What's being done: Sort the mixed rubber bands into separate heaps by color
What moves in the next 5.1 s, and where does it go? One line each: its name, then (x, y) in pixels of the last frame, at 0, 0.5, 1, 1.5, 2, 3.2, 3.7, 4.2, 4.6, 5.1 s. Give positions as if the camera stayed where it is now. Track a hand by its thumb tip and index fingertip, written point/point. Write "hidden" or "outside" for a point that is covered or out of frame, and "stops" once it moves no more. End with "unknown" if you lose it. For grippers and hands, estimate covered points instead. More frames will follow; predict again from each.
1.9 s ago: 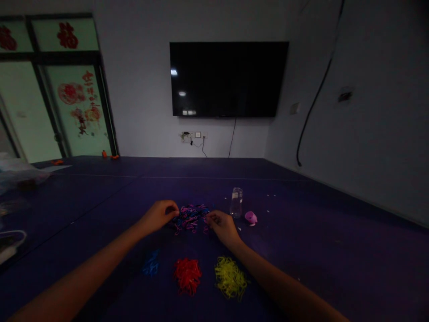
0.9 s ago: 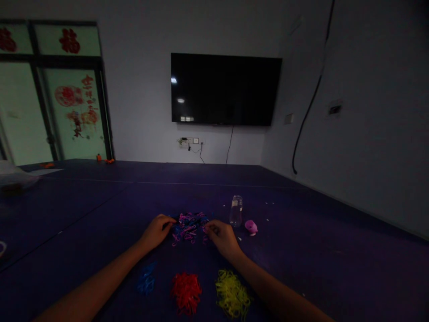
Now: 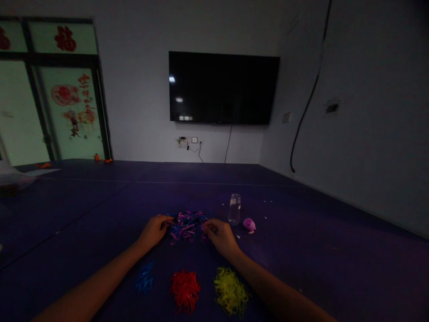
left hand: (167, 225)/(176, 221) (166, 225)/(179, 218) (168, 221)/(179, 211) (174, 227)/(183, 221) (172, 228)/(178, 230) (173, 227)/(176, 232) stops

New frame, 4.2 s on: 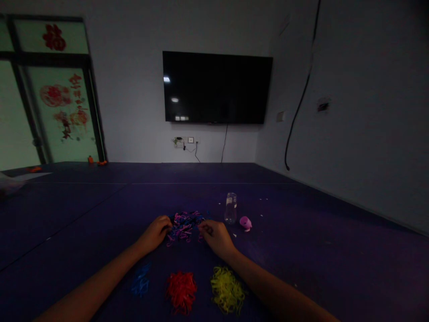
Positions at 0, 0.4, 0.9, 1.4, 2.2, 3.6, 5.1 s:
left hand: (170, 229)/(171, 234) (169, 228)/(170, 232) (170, 226)/(171, 232) (164, 224)/(168, 228) (162, 222)/(165, 227) (163, 222)/(166, 226) (165, 226)/(168, 231)

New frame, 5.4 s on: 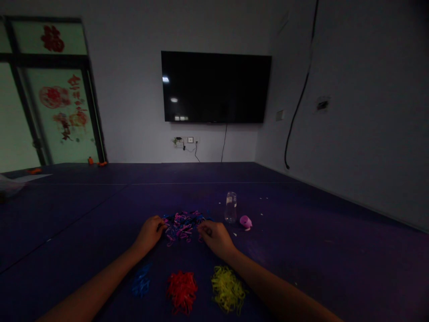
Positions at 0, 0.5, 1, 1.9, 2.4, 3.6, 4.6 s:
small bunch of blue rubber bands: hidden (161, 222) (154, 224) (163, 234) (164, 232) (156, 213) hidden
left hand: (165, 226)/(166, 231) (166, 220)/(166, 226) (164, 220)/(169, 219) (169, 237)/(182, 237) (169, 232)/(178, 237) (153, 217)/(157, 207) (140, 237)/(148, 245)

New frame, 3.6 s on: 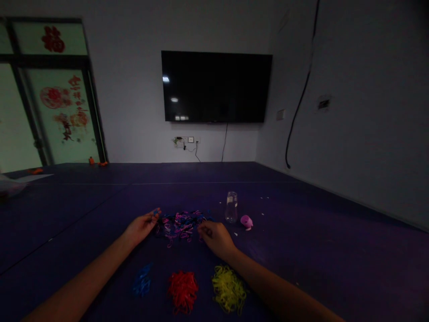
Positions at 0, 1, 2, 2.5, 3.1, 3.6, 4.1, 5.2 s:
left hand: (154, 217)/(158, 206) (141, 236)/(149, 245) (170, 229)/(173, 234) (170, 228)/(173, 233) (168, 229)/(169, 236) (173, 227)/(174, 231) (173, 226)/(177, 226) (167, 228)/(176, 226)

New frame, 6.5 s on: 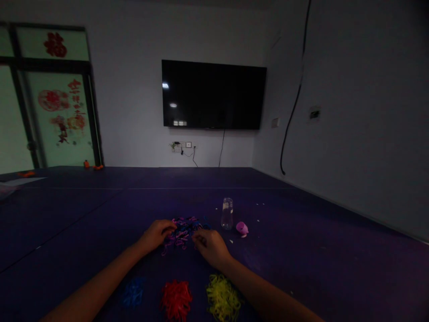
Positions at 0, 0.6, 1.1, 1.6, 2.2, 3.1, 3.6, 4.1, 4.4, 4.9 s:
small bunch of blue rubber bands: hidden hidden hidden hidden (159, 225) (160, 224) (160, 224) (159, 226) (149, 253) hidden
left hand: (171, 233)/(177, 232) (167, 229)/(172, 226) (168, 227)/(170, 225) (171, 231)/(175, 233) (166, 226)/(169, 229) (165, 231)/(171, 235) (166, 226)/(169, 227) (166, 220)/(166, 219) (153, 251)/(155, 248) (135, 268)/(138, 267)

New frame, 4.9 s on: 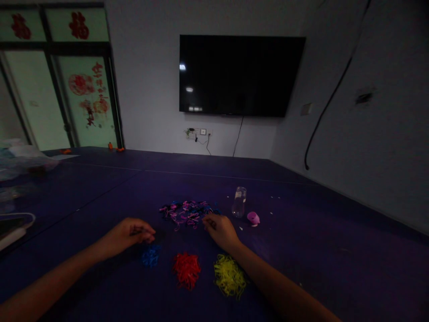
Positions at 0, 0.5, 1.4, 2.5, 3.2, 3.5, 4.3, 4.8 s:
left hand: (152, 237)/(155, 237) (167, 202)/(171, 202) (175, 202)/(177, 208) (175, 196)/(182, 209) (179, 200)/(181, 208) stops
right hand: (205, 223)/(201, 225) (205, 225)/(200, 224) (209, 221)/(204, 220) (216, 215)/(205, 209) (217, 216)/(205, 209) (213, 220)/(200, 218) (212, 218)/(201, 217) (217, 213)/(210, 208)

